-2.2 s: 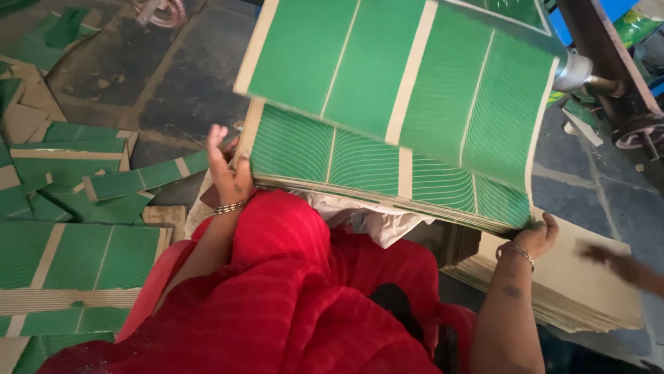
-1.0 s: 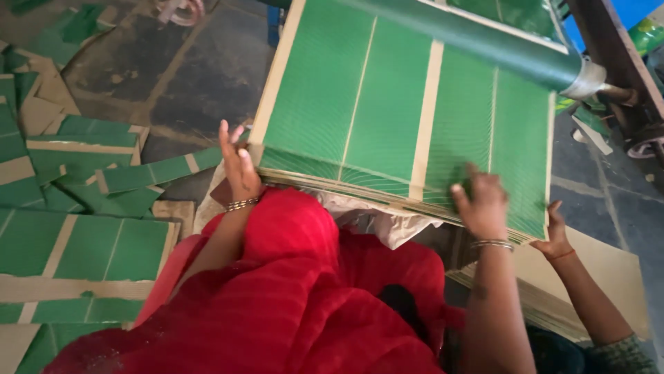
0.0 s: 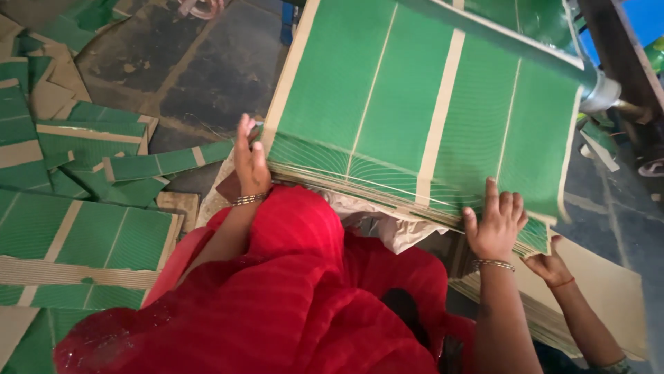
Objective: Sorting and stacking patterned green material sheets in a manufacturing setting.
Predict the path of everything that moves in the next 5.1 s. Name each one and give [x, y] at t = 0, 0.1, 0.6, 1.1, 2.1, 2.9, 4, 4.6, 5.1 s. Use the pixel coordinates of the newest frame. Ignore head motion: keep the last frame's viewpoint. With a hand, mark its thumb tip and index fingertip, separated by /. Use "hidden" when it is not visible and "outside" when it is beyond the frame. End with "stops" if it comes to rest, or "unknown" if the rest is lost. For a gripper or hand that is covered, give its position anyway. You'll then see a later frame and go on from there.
stack of green patterned sheets: [407, 161] [411, 140] [409, 140] [416, 137] [628, 321] hidden hidden hidden hidden
stack of green patterned sheets: hidden hidden hidden hidden hidden [402, 169] [406, 184] [406, 202] [400, 175]
glossy green patterned sheet: hidden hidden hidden hidden hidden hidden [456, 98] [467, 114] [519, 126]
left hand: [256, 143]/[244, 116] [255, 142]/[240, 114] [259, 141]/[253, 122] [235, 129]/[258, 122] [306, 113]/[281, 92] [256, 147]/[246, 133] [304, 31]/[297, 15] [333, 108]/[324, 96] outside
right hand: [464, 207]/[493, 180] [458, 208]/[483, 183] [455, 205]/[476, 183] [453, 209]/[483, 180] [509, 213]/[528, 200] [540, 242]/[527, 235] [544, 251]/[547, 245] [554, 240]/[548, 237] [563, 241]/[554, 236]

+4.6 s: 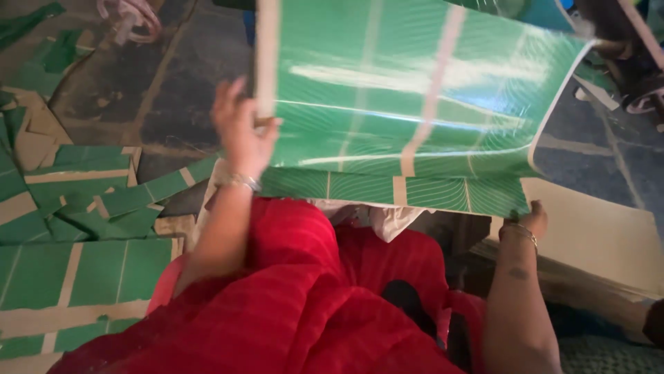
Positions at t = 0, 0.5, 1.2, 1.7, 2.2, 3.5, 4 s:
stack of green patterned sheets: [389, 187] [378, 161] [397, 145] [387, 187] [376, 146] [364, 183] [370, 150]
glossy green patterned sheet: [410, 93] [466, 95] hidden hidden hidden hidden hidden
left hand: [275, 112]/[259, 103] outside [270, 153]/[258, 128] [228, 161]/[225, 155] [227, 160]/[228, 154] [227, 173]/[226, 165] [201, 168]/[223, 163]
right hand: [540, 199]/[534, 197] [548, 198]/[539, 194] [570, 219]/[553, 206] [566, 216]/[556, 210] [529, 200]/[527, 200] [534, 210]/[530, 206] [530, 206]/[531, 200]

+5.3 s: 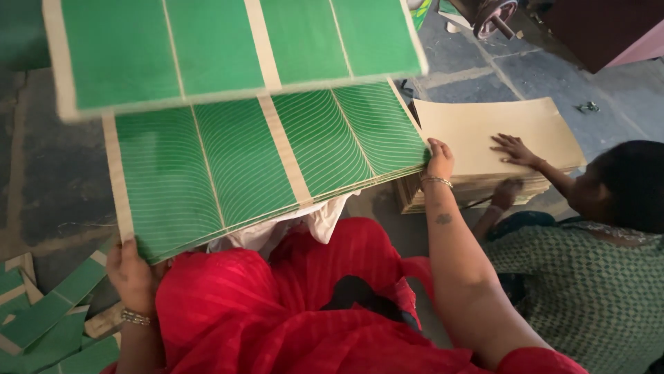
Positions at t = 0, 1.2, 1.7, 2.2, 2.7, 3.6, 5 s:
stack of green patterned sheets: [270, 156] [276, 185] [266, 146] [273, 171] [270, 146] [272, 136] [284, 149]
left hand: [129, 240]/[136, 234] [124, 239]/[122, 224] [118, 242]/[112, 227] [121, 240]/[108, 227] [115, 247]/[113, 222] [129, 237]/[123, 223] unknown

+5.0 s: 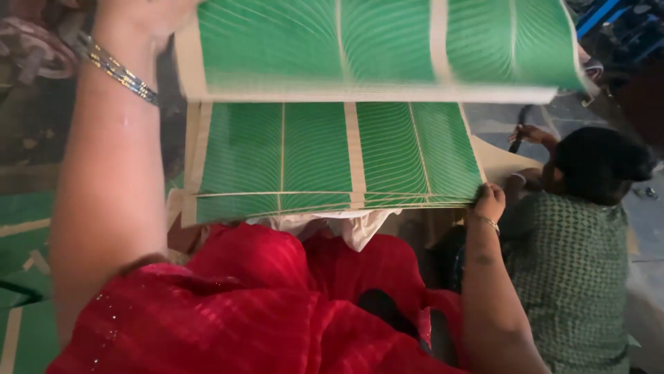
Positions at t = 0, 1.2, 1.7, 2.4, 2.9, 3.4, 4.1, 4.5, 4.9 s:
stack of green patterned sheets: [332, 156] [330, 166] [324, 137] [329, 167] [324, 135] [332, 160] [325, 129] [333, 150] [328, 133]
right hand: [486, 183]/[486, 182] [495, 179]/[492, 178] [487, 177]/[487, 169] [487, 172]/[481, 167] [482, 177]/[484, 166] [485, 169]/[480, 163] [486, 171]/[485, 166] [490, 173]/[486, 168] [496, 171]/[494, 166]

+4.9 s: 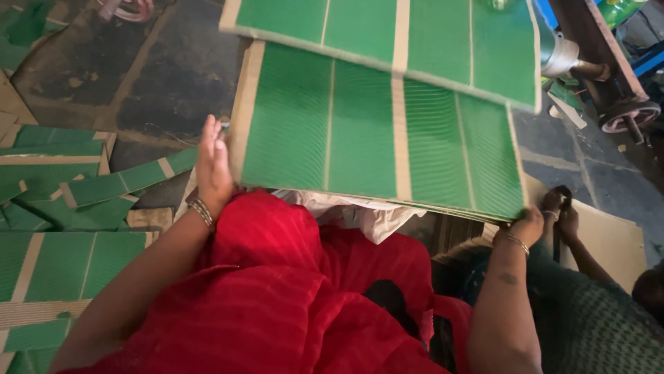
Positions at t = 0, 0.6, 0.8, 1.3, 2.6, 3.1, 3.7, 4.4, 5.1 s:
stack of green patterned sheets: [376, 133] [374, 125] [371, 127] [375, 143] [376, 129] [377, 156] [370, 128] [375, 129] [379, 126]
left hand: [222, 139]/[210, 117] [198, 136]/[196, 123] [224, 140]/[229, 135] [234, 144]/[227, 127] [249, 152]/[230, 126] [235, 141]/[217, 122] [200, 124]/[205, 117] [218, 140]/[219, 132] [225, 143]/[218, 121]
right hand: [532, 208]/[531, 204] [527, 203]/[525, 197] [519, 208]/[520, 198] [524, 201]/[520, 197] [519, 207]/[523, 202] [537, 206]/[527, 199] [538, 207]/[530, 193] [537, 205]/[531, 197] [557, 209]/[546, 194]

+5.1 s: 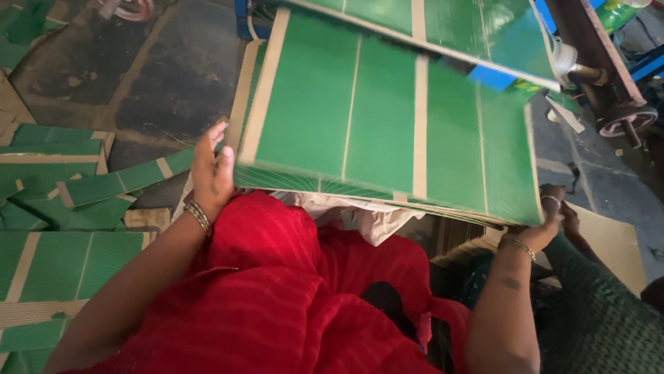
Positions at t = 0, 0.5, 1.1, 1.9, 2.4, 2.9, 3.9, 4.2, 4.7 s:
stack of green patterned sheets: [382, 130] [376, 160] [375, 136] [377, 126] [376, 145] [376, 124] [382, 124] [379, 129] [374, 165]
left hand: [228, 147]/[220, 123] [206, 140]/[208, 121] [221, 141]/[231, 131] [226, 140]/[231, 132] [227, 140]/[227, 128] [210, 143]/[207, 115] [228, 146]/[215, 113] [237, 145]/[234, 124] [220, 136]/[180, 106]
right hand: [558, 215]/[547, 199] [545, 207]/[532, 199] [527, 210]/[530, 200] [559, 216]/[539, 199] [526, 212]/[527, 198] [536, 205]/[532, 197] [552, 210]/[546, 203] [548, 210]/[529, 199] [546, 208]/[536, 199]

